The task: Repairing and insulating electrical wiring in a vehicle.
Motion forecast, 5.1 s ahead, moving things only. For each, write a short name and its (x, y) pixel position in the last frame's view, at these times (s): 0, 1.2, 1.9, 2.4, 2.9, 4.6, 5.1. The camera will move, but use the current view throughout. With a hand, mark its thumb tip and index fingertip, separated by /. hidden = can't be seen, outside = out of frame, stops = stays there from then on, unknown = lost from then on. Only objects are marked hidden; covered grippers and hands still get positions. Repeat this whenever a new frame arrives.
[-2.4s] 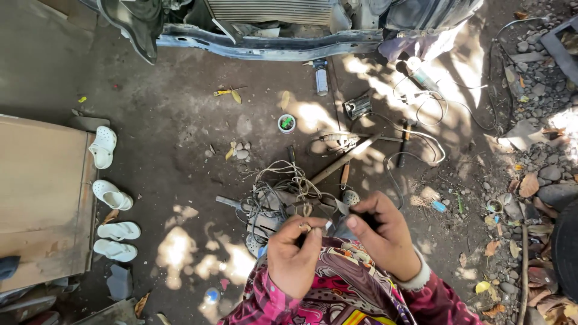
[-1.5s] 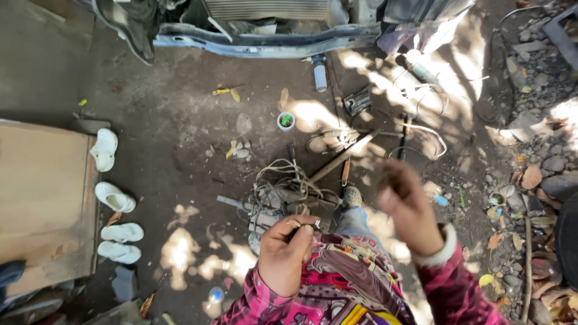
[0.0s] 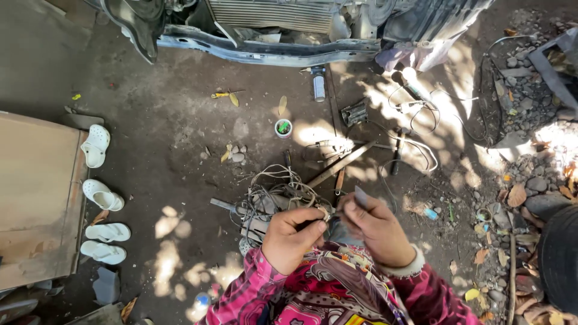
beige electrical cable: (312, 200) (313, 196) (316, 199) (315, 201) (316, 201) hidden (265, 178)
utility knife with silver blade: (361, 199) (328, 212) (345, 211) (331, 228) (331, 228) hidden hidden
right hand: (353, 200)/(344, 206) (334, 220)/(335, 216) (360, 217)/(357, 211) (345, 237)/(345, 229) (342, 236)/(341, 230) unknown

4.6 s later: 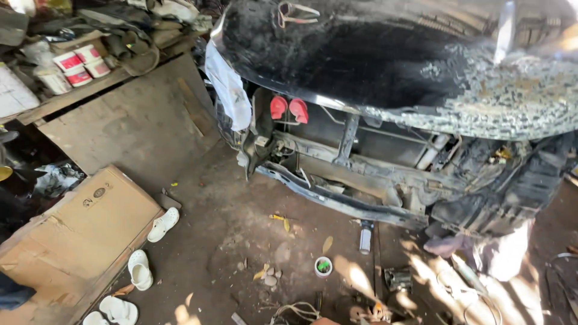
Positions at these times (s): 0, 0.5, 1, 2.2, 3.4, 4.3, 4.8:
beige electrical cable: hidden (323, 324) outside (378, 323) outside outside outside
utility knife with silver blade: hidden hidden outside outside outside (415, 321) outside

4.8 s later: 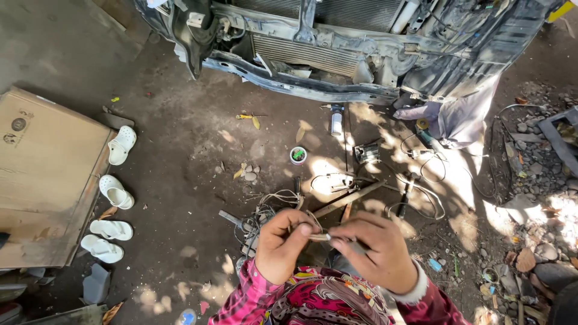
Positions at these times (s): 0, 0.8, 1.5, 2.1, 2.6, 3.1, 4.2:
beige electrical cable: (312, 220) (313, 222) (266, 246) (238, 198) (225, 220) (279, 206) (320, 232)
utility knife with silver blade: (352, 244) (359, 210) (314, 225) (322, 199) (380, 185) hidden hidden
left hand: (309, 226)/(311, 227) (282, 201)/(280, 201) unknown
right hand: (334, 240)/(336, 230) (353, 211)/(344, 210) (308, 224)/(311, 226) (312, 207)/(310, 200) (380, 186)/(369, 182) (470, 122)/(453, 113) (324, 227)/(313, 205)

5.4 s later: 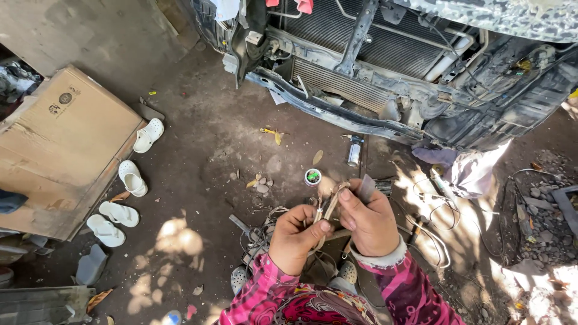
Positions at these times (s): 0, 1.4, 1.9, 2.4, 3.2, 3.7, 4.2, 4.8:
beige electrical cable: (327, 215) (322, 220) (323, 223) (327, 226) (343, 224) (338, 217) (327, 219) (330, 213)
utility knife with silver blade: (365, 190) (344, 231) (346, 237) (354, 222) (387, 191) (367, 195) (341, 222) (333, 226)
left hand: (326, 224)/(324, 223) (321, 220)/(324, 219) (326, 221)/(328, 223) (314, 214)/(322, 215) (342, 236)/(332, 236) (335, 226)/(333, 220) (325, 221)/(327, 212) (329, 227)/(332, 222)
right hand: (349, 194)/(343, 188) (330, 235)/(343, 235) (333, 238)/(333, 233) (342, 234)/(332, 230) (369, 196)/(363, 197) (356, 202)/(349, 196) (347, 231)/(345, 215) (340, 235)/(339, 225)

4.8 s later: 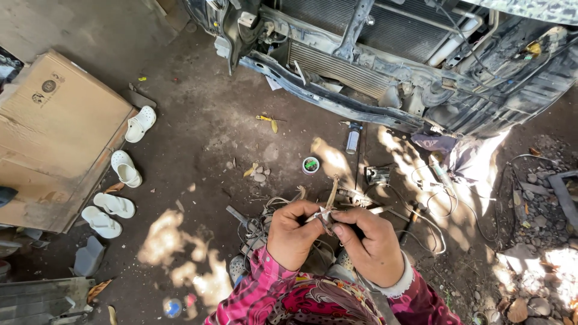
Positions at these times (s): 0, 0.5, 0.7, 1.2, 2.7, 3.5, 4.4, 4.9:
beige electrical cable: (327, 204) (326, 203) (326, 202) (327, 221) (308, 224) (317, 223) (315, 216) (321, 207)
utility knife with silver blade: (331, 218) (328, 213) (328, 210) (344, 225) (322, 225) (326, 217) (323, 221) (321, 212)
left hand: (326, 219)/(330, 214) (324, 220)/(329, 211) (324, 220)/(329, 216) (328, 231)/(332, 218) (310, 223)/(319, 222) (317, 227)/(325, 217) (305, 219)/(315, 213) (319, 223)/(327, 217)
right hand: (338, 227)/(337, 217) (336, 222)/(338, 213) (341, 209)/(344, 202) (353, 236)/(357, 225) (327, 235)/(330, 226) (335, 221)/(334, 219) (330, 231)/(333, 225) (325, 218)/(331, 213)

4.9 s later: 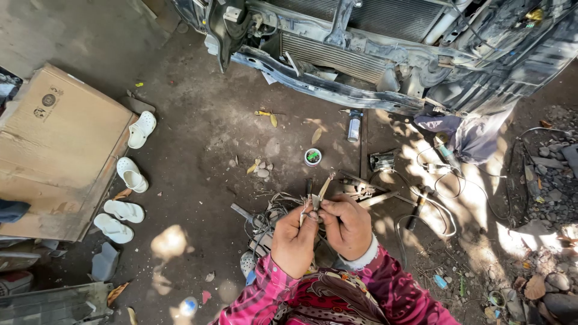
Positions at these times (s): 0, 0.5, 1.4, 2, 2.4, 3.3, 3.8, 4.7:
beige electrical cable: (318, 199) (320, 215) (318, 199) (326, 196) (329, 196) (321, 198) (318, 188) (322, 208)
utility knife with silver blade: (317, 204) (340, 199) (352, 189) (327, 213) (325, 208) (320, 210) (316, 201) (358, 197)
left hand: (316, 215)/(324, 208) (313, 221)/(325, 212) (314, 208)/(315, 199) (316, 211)/(319, 196) (321, 217)/(323, 206) (303, 209)/(312, 207) (309, 213)/(318, 209) (310, 215)/(321, 215)
right hand: (322, 210)/(328, 204) (355, 197)/(338, 197) (361, 197)/(348, 189) (334, 223)/(334, 212) (332, 217)/(332, 207) (331, 219)/(330, 212) (322, 209)/(329, 202) (359, 207)/(340, 197)

